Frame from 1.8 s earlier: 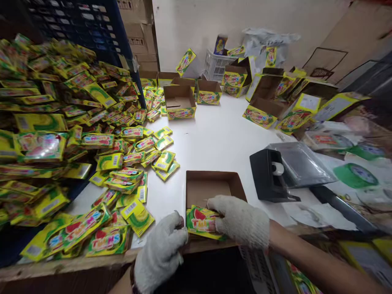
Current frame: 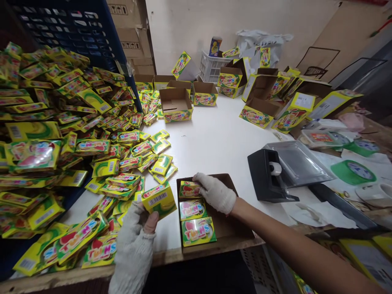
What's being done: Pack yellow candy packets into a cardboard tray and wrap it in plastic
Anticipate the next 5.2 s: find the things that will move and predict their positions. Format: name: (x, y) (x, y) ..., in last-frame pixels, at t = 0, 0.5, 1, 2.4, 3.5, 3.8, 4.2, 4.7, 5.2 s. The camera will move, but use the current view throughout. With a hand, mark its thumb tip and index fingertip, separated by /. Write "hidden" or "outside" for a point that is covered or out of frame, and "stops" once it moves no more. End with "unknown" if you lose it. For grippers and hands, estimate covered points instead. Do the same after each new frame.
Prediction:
yellow candy packet: (158, 200) (180, 207) (192, 210) hidden (189, 211) stops
yellow candy packet: hidden hidden hidden (175, 203) (169, 188) (157, 192) (176, 198) (226, 225) (220, 228)
left hand: (159, 207)/(155, 199) (165, 216)/(164, 204) (185, 229)/(171, 207) (166, 215)/(171, 192) (147, 200)/(149, 184) (148, 200)/(149, 173) (174, 198)/(165, 167) (218, 274)/(200, 245) (197, 263)/(194, 251)
right hand: (199, 186)/(192, 181) (192, 194)/(189, 196) (189, 203)/(187, 200) (175, 206)/(172, 198) (172, 182)/(173, 184) (164, 184)/(162, 183) (182, 196)/(171, 179) (227, 223)/(222, 222) (228, 233)/(213, 225)

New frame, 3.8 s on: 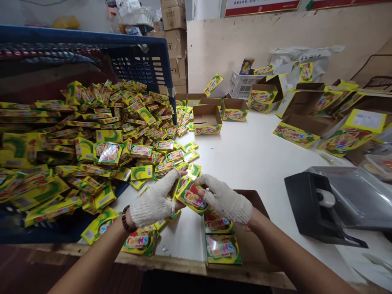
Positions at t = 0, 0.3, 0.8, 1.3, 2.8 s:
yellow candy packet: (194, 196) (210, 205) (259, 248) (250, 252) (252, 252)
left hand: (185, 202)/(186, 177) (209, 205)/(200, 175) outside/(228, 263) (224, 281)/(221, 267) (182, 214)/(182, 203)
right hand: (199, 190)/(197, 189) (216, 204)/(205, 186) (261, 247)/(254, 243) (260, 260)/(242, 246) (228, 204)/(222, 204)

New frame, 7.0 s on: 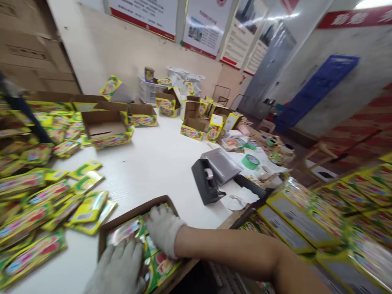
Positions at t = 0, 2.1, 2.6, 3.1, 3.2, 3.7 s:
yellow candy packet: (146, 229) (156, 222) stops
yellow candy packet: hidden outside outside (140, 229) (140, 245) (134, 237)
left hand: (135, 271)/(141, 248) outside outside (125, 235)/(124, 223) (137, 248)/(135, 243) outside
right hand: (153, 230)/(149, 218) (171, 229)/(167, 231) (147, 245)/(141, 243) (154, 214)/(150, 217) (161, 210)/(157, 213) (165, 228)/(161, 226)

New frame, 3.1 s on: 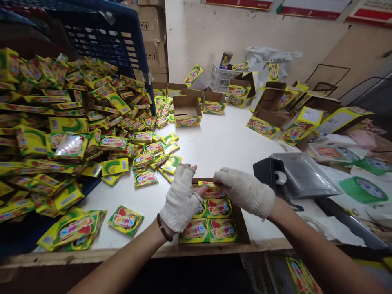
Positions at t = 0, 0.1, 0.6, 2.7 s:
yellow candy packet: (200, 191) (198, 202) (194, 195) hidden
yellow candy packet: (126, 220) (126, 220) (125, 225) (165, 182)
left hand: (202, 187)/(202, 178) (205, 200)/(204, 197) (109, 232)/(132, 210) (153, 177)/(167, 170)
right hand: (220, 184)/(215, 185) (223, 184)/(218, 185) (219, 201)/(215, 198) (176, 187)/(177, 180)

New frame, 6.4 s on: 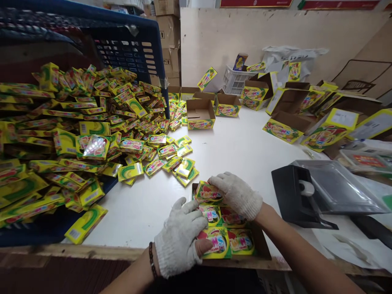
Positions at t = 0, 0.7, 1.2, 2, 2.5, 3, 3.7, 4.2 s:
yellow candy packet: hidden (216, 224) (227, 227) (246, 240) (238, 238) (244, 237) stops
yellow candy packet: (184, 168) (184, 168) (184, 168) (184, 168) (186, 167) (215, 177) (228, 209) hidden
left hand: (216, 242)/(206, 234) (212, 230)/(217, 214) (220, 221)/(214, 212) (220, 273)/(219, 254) (188, 176)/(186, 173) (208, 178)/(215, 181) (187, 181)/(186, 176) (183, 181)/(184, 177)
right hand: (217, 190)/(209, 187) (218, 217)/(211, 213) (231, 223)/(226, 218) (239, 234)/(237, 231) (240, 238)/(232, 226) (221, 181)/(216, 182) (234, 211)/(224, 198) (213, 195)/(209, 190)

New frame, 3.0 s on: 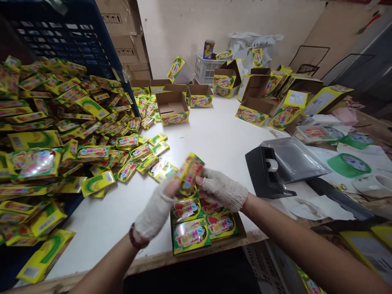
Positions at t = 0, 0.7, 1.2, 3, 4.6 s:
yellow candy packet: (190, 173) (209, 200) hidden hidden hidden
yellow candy packet: (165, 172) (168, 173) (160, 182) hidden hidden
yellow candy packet: (46, 255) (46, 255) (46, 255) (46, 255) (68, 242)
left hand: (178, 177)/(188, 178) (166, 181)/(164, 176) (153, 185)/(157, 179) (237, 248)/(227, 223) (76, 243)/(67, 235)
right hand: (193, 177)/(190, 178) (213, 202)/(204, 191) (188, 192)/(185, 188) unknown

